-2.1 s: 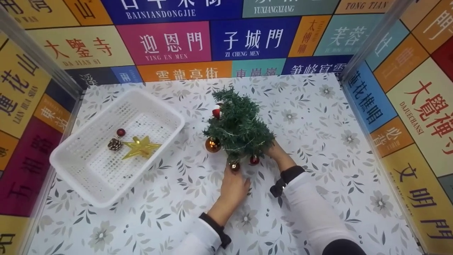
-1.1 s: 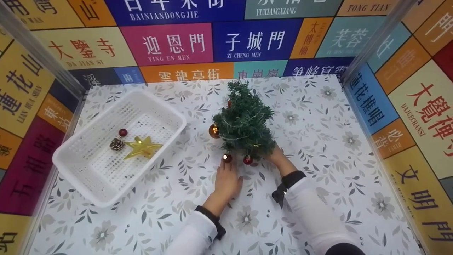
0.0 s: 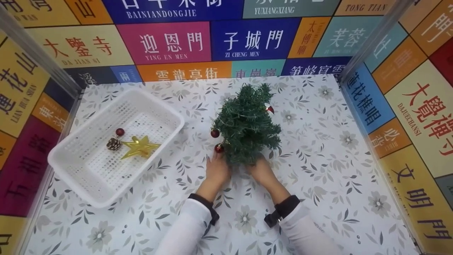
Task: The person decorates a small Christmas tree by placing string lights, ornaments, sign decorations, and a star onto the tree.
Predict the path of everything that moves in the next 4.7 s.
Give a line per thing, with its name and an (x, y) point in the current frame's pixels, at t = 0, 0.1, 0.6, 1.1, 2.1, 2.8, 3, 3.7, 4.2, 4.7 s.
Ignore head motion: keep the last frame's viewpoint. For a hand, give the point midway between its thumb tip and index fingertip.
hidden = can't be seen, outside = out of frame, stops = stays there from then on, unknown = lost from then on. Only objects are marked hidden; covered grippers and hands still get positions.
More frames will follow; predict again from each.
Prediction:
white-tipped pinecone ornament: (113, 144) (113, 144) (113, 144) (113, 144) (113, 144) (117, 144) (120, 147) (113, 141) (128, 121) (180, 130)
left hand: (232, 156) (231, 156) (209, 149) (171, 139) (116, 141) (122, 139) (127, 146) (118, 141) (134, 118) (185, 126)
right hand: (253, 154) (253, 154) (272, 149) (292, 143) (295, 144) (296, 144) (296, 145) (300, 140) (304, 135) (296, 140)

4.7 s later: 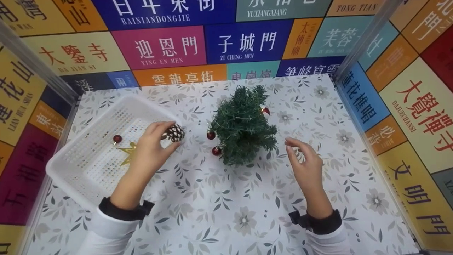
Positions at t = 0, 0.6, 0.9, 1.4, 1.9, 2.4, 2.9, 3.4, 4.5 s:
white-tipped pinecone ornament: (175, 133) (218, 162) (228, 171) (227, 175) (233, 180) (241, 176) (243, 175) (238, 168) (240, 172)
left hand: (181, 130) (224, 159) (234, 170) (235, 173) (238, 177) (245, 169) (244, 163) (240, 150) (240, 153)
right hand: (291, 140) (260, 153) (248, 160) (251, 162) (247, 164) (246, 164) (246, 161) (247, 148) (248, 153)

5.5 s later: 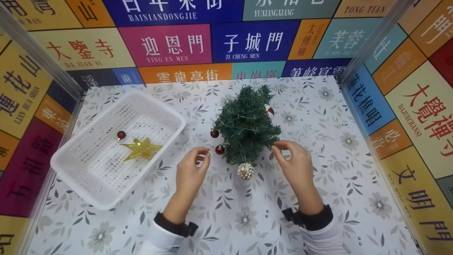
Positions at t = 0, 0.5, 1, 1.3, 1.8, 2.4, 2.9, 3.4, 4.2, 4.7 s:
small red ball ornament: (121, 135) (121, 135) (121, 135) (121, 135) (121, 135) (122, 133) (129, 138) (132, 140) (140, 107) (177, 113)
left hand: (213, 149) (167, 131) (136, 126) (126, 129) (124, 135) (129, 135) (132, 136) (136, 140) (145, 107) (182, 112)
right hand: (277, 142) (297, 134) (303, 134) (300, 138) (296, 138) (298, 140) (300, 140) (300, 140) (303, 135) (302, 133)

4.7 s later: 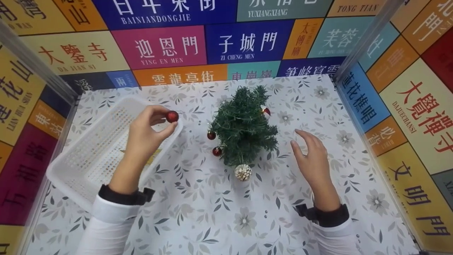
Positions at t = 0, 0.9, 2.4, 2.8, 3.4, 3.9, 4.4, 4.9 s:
small red ball ornament: (172, 117) (240, 165) (245, 170) (251, 166) (259, 161) hidden hidden hidden
left hand: (177, 115) (244, 162) (251, 167) (262, 155) (267, 145) (266, 139) (261, 130) (257, 128)
right hand: (298, 133) (260, 155) (268, 154) (267, 148) (269, 144) (271, 138) (270, 126) (268, 124)

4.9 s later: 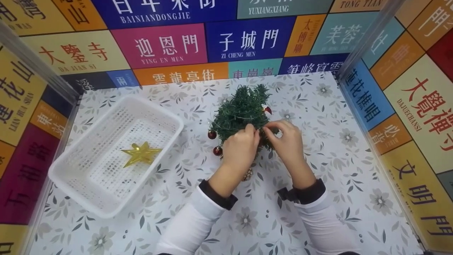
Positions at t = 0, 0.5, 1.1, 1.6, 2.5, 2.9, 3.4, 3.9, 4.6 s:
gold star tree topper: (141, 153) (141, 153) (141, 153) (141, 153) (141, 153) (144, 154) (144, 154) (139, 143) (137, 107)
left hand: (258, 128) (259, 132) (256, 137) (185, 120) (146, 151) (146, 154) (144, 155) (135, 144) (135, 110)
right hand: (269, 123) (268, 128) (273, 127) (293, 123) unknown

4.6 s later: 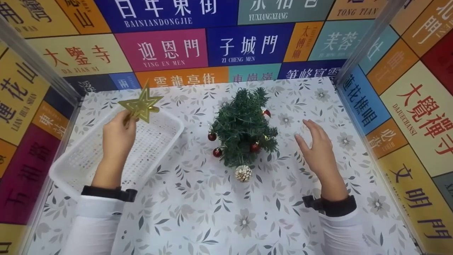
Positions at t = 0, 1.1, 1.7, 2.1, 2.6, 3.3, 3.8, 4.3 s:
gold star tree topper: (142, 106) (228, 90) (236, 88) (239, 68) (239, 71) (237, 73) stops
left hand: (137, 111) (219, 93) (226, 85) (223, 66) (225, 69) stops
right hand: (303, 125) (258, 79) (259, 79) (264, 63) (263, 66) (262, 69) stops

